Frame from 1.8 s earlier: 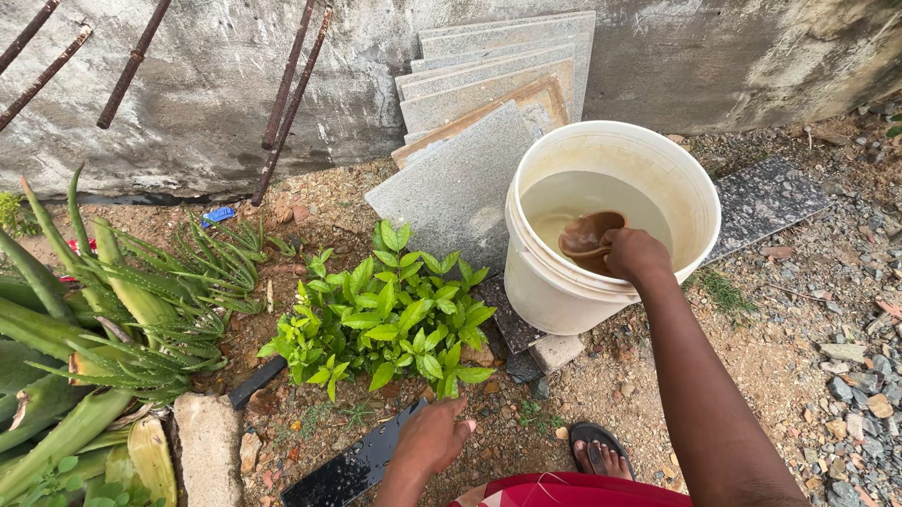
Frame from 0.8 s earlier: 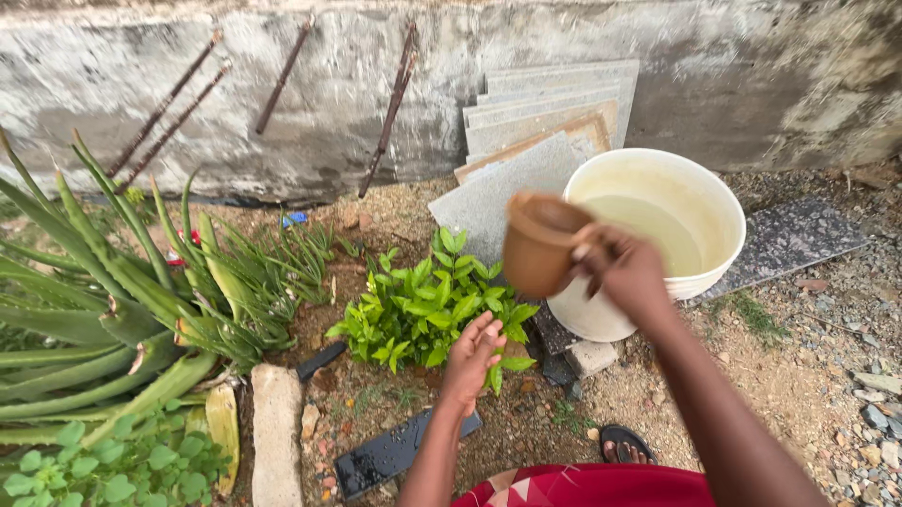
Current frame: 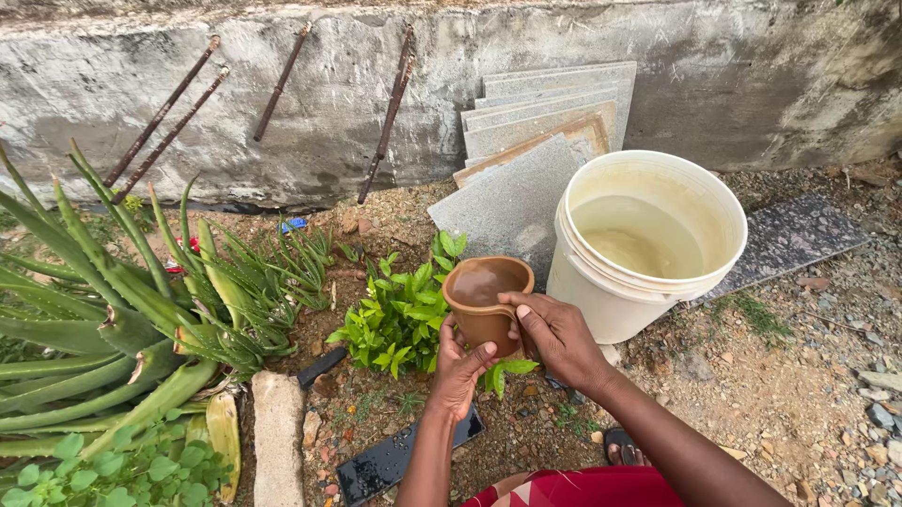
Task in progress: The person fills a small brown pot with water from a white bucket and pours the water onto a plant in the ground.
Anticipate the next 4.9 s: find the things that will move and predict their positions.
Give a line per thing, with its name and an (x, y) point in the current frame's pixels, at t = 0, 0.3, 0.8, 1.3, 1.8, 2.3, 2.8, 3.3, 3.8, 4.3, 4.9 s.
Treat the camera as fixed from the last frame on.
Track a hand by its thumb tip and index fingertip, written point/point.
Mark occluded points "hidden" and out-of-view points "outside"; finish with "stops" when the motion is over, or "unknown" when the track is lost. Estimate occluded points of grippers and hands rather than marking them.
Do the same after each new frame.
small brown plastic mug: (489, 303) (482, 302) (485, 291) (471, 268) (466, 262) (458, 264) stops
left hand: (492, 345)/(462, 310) (484, 346)/(455, 309) (481, 338)/(461, 305) (457, 305)/(437, 280) (450, 296)/(430, 271) (441, 300)/(422, 279) stops
right hand: (522, 309)/(502, 298) (538, 301)/(532, 271) (527, 291)/(518, 265) (499, 299)/(513, 238) (490, 289)/(509, 236) (484, 297)/(501, 243) (483, 293)/(499, 239) stops

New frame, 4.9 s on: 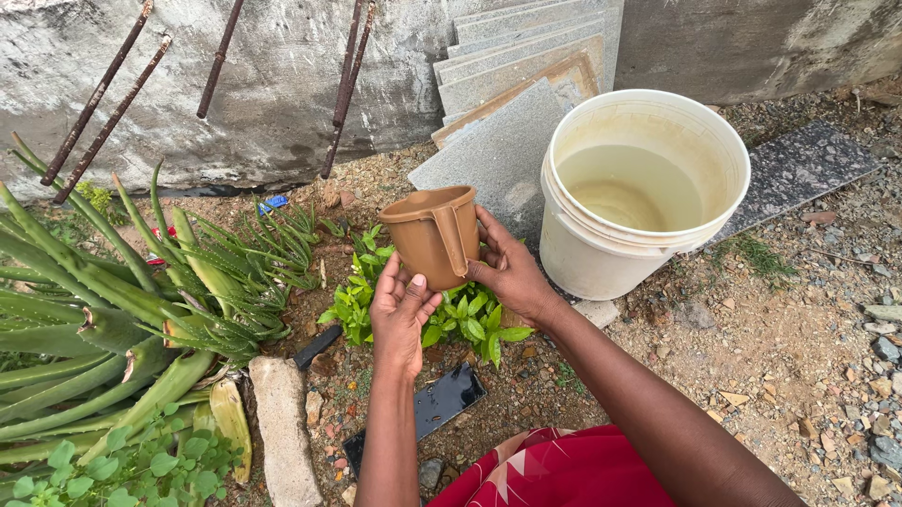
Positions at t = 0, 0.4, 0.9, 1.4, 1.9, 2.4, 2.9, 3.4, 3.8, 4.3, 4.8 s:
small brown plastic mug: (433, 237) (431, 237) (432, 239) (435, 239) (437, 239) (441, 238) (444, 237) stops
left hand: (420, 277)/(399, 251) (419, 278)/(399, 251) (422, 278)/(402, 251) (425, 278)/(405, 251) (425, 277)/(405, 252) (430, 277)/(408, 251) (434, 278)/(412, 249) stops
right hand: (460, 265)/(478, 204) (461, 265)/(476, 204) (461, 265)/(478, 206) (465, 264)/(482, 206) (467, 265)/(483, 206) (469, 264)/(487, 204) (473, 261)/(491, 204) (475, 261)/(494, 204) stops

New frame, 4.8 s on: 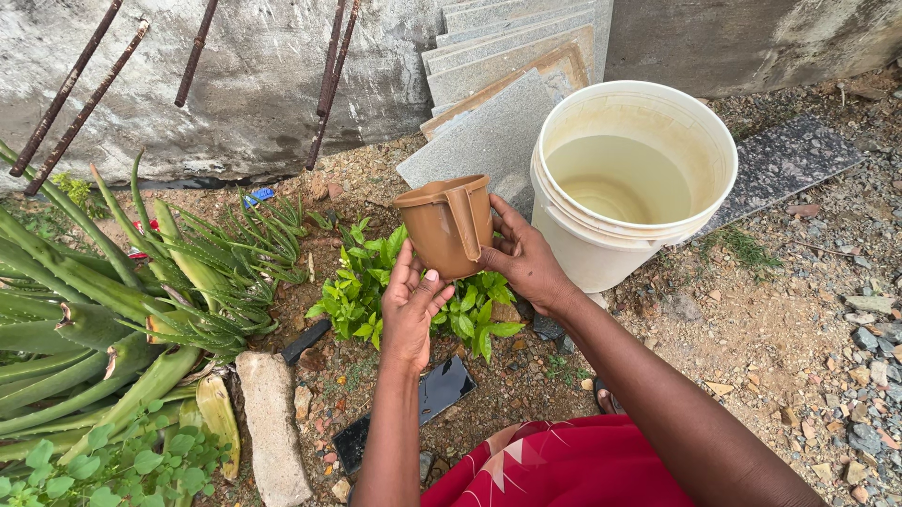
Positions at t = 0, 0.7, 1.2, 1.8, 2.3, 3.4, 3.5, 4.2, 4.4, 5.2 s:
left hand: (435, 272)/(410, 239) (434, 271)/(410, 240) (434, 272)/(411, 241) (431, 273)/(408, 242) (421, 275)/(398, 246) (416, 280)/(394, 248) (415, 280)/(393, 247) (437, 269)/(412, 236) (437, 270)/(415, 239) (439, 276)/(419, 246)

